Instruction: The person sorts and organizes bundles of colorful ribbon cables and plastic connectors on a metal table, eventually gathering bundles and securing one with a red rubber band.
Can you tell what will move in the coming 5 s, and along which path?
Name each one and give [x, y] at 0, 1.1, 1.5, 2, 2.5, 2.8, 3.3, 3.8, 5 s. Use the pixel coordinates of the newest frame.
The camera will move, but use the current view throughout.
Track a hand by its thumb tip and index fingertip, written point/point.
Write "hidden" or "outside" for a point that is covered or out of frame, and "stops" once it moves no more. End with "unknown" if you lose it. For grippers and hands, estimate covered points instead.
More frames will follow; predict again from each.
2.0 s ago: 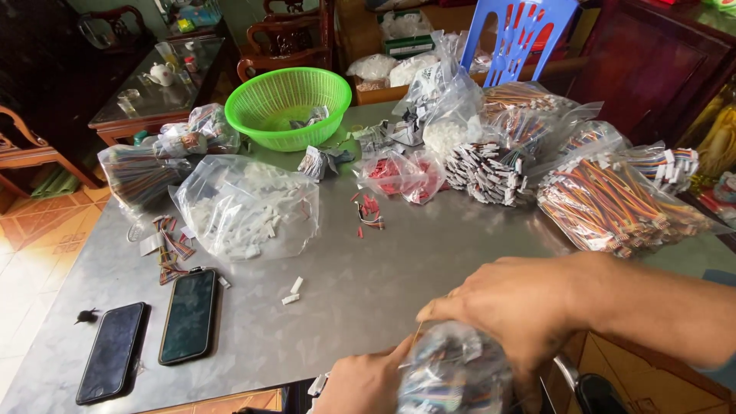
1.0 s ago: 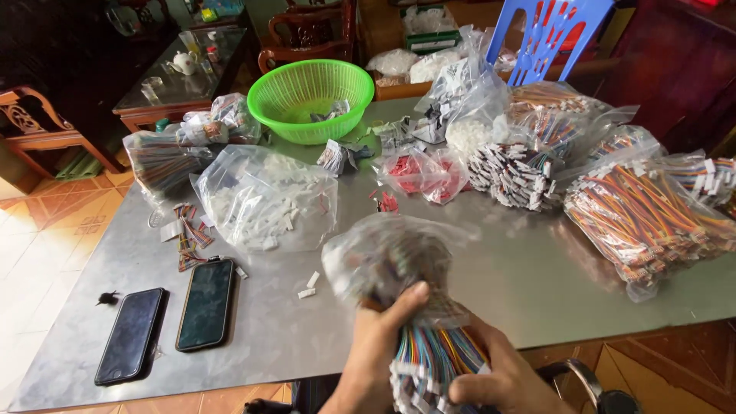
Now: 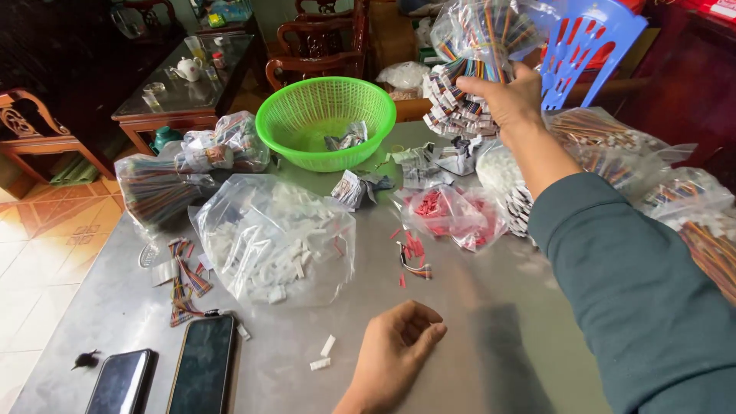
bagged cable bundle with white connectors: [477, 69] [443, 145] stops
clear plastic bag of wire bundles: [161, 187] [161, 187] [161, 187] [140, 173] [125, 178] [114, 145] outside outside outside
bundle of multicolored wires: hidden hidden hidden hidden hidden hidden hidden [426, 391] [453, 391]
white printed paper wrapper: hidden hidden hidden hidden hidden hidden hidden [423, 335] [454, 345]
left hand: [443, 329]/[441, 333] [439, 325]/[434, 331] [416, 328]/[415, 322] [186, 183]/[186, 137] [178, 200]/[178, 179] [135, 158]/[118, 146] outside/[306, 366] outside/[436, 375] outside/[462, 363]
right hand: [461, 83]/[485, 70] [380, 277]/[377, 252] [355, 295]/[358, 286] [351, 296]/[349, 273] [350, 291]/[346, 259] [355, 289]/[347, 263] [377, 264]/[379, 263] [479, 394]/[465, 367] [466, 300]/[468, 315]

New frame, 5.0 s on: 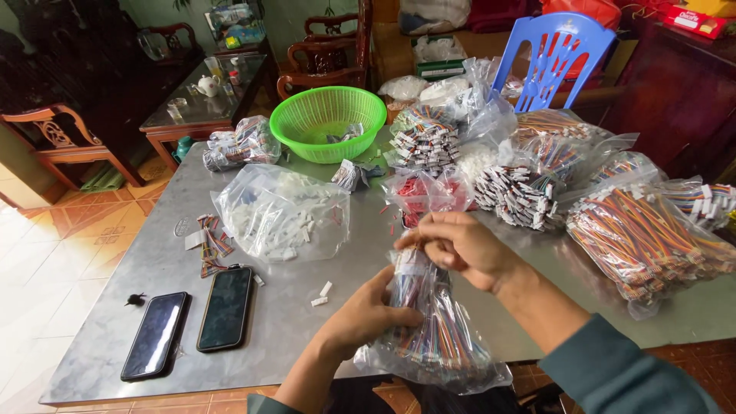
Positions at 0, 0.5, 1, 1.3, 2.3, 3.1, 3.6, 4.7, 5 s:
clear plastic bag of wire bundles: [435, 328] [427, 323] [426, 316] [423, 300] [422, 294] [432, 275] [373, 160] [368, 184] [368, 184]
bundle of multicolored wires: [408, 293] [395, 281] [382, 258] [376, 254] [426, 218] [499, 270] [492, 272] [487, 277] [487, 275]
white printed paper wrapper: [409, 262] [402, 252] [384, 233] [376, 228] [450, 197] [513, 234] [507, 235] [498, 238] [499, 237]
thin rubber band: hidden [403, 248] [384, 232] [376, 228] [449, 197] [515, 231] [508, 231] [498, 234] [499, 233]
left hand: [418, 318]/[418, 280] [395, 316]/[401, 251] [391, 296]/[391, 268] [388, 285]/[386, 262] [385, 269]/[367, 262] [448, 320]/[423, 247] [393, 187]/[373, 154] [314, 227]/[312, 220] [312, 256]/[318, 243]
right hand: [418, 230]/[418, 239] [423, 218]/[421, 222] [428, 230]/[428, 239] [437, 224]/[439, 234] [463, 172]/[461, 184] [526, 222]/[514, 220] [523, 216]/[510, 222] [513, 226]/[501, 222] [513, 227]/[502, 222]

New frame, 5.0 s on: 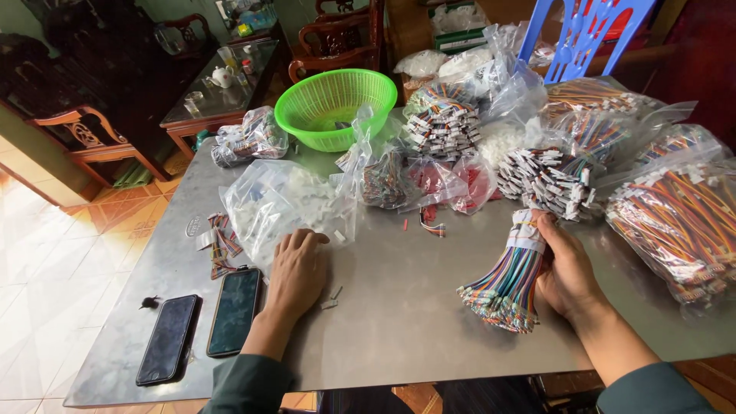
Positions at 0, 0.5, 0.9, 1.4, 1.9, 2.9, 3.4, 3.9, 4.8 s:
bundle of multicolored wires: [512, 274] [509, 278] [509, 274] [508, 277] [389, 321] [401, 325] stops
white printed paper wrapper: [526, 231] [524, 234] [523, 233] [518, 233] [387, 275] [397, 282] stops
thin rubber band: [526, 227] [524, 230] [523, 228] [519, 228] [388, 268] [397, 274] stops
left hand: [320, 256]/[326, 242] [383, 273]/[379, 239] [481, 249]/[452, 204] [456, 248]/[448, 234] [418, 320]/[412, 271] [429, 326]/[407, 296] stops
right hand: [542, 220]/[529, 213] [541, 221]/[527, 213] [538, 217]/[524, 221] [533, 219]/[516, 226] [412, 272]/[410, 250] [410, 268]/[396, 245] [411, 267]/[388, 251] [410, 266]/[395, 245] [406, 268]/[390, 255]

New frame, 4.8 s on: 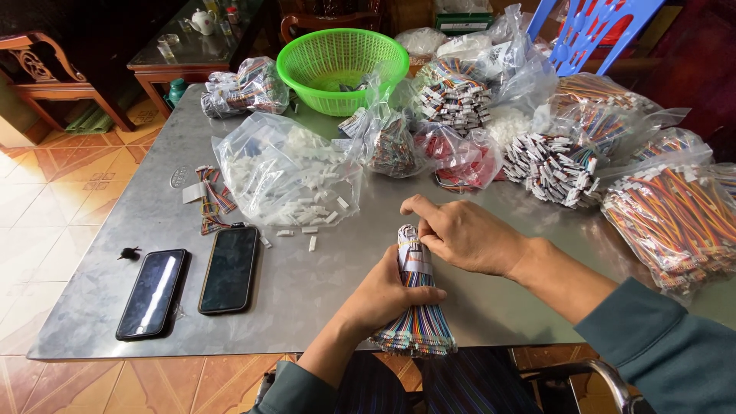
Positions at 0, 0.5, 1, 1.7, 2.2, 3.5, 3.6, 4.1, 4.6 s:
bundle of multicolored wires: [416, 292] [419, 293] [416, 293] [421, 305] [432, 329] [418, 349] [411, 321] [405, 320] [430, 325]
white printed paper wrapper: [413, 251] [413, 252] [413, 251] [428, 263] [454, 282] [452, 303] [426, 264] [411, 262] [447, 271]
thin rubber band: [415, 241] [415, 242] [416, 241] [432, 257] [461, 265] [461, 258] hidden hidden hidden
left hand: [442, 294]/[417, 265] [445, 293]/[416, 267] [438, 292]/[422, 259] [445, 306]/[437, 258] [464, 322]/[443, 299] [456, 369]/[481, 315] [442, 331]/[446, 292] [438, 334]/[444, 275] [467, 328]/[475, 290]
right hand: [426, 235]/[412, 221] [427, 236]/[403, 217] [423, 240]/[419, 220] [435, 269]/[455, 269] [468, 248]/[466, 267] [475, 250]/[474, 261] [486, 252]/[494, 268] [490, 247]/[464, 245] [462, 256]/[453, 251]

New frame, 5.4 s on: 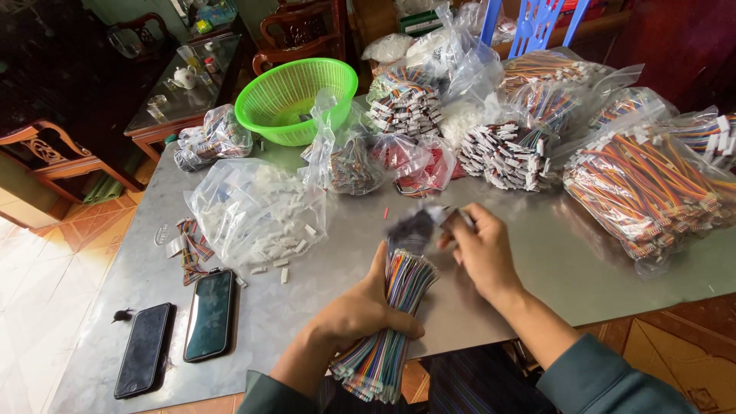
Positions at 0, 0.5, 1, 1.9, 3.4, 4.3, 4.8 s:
bundle of multicolored wires: [389, 322] [361, 236] [362, 228] stops
white printed paper wrapper: [421, 227] [424, 242] [423, 250] hidden [377, 144] stops
clear bag of white connectors: [258, 215] [258, 215] [258, 215] [258, 215] [258, 215] [268, 214] [256, 180]
left hand: [421, 328]/[380, 243] [381, 227]/[331, 194] [365, 240]/[332, 216] [345, 253]/[330, 239] [296, 259]/[256, 254] [242, 179]/[220, 177] [217, 131]/[215, 131]
right hand: [448, 220]/[445, 226] [445, 247]/[434, 235] [444, 250]/[441, 249] [379, 151]/[358, 145] [393, 200]/[390, 198] stops

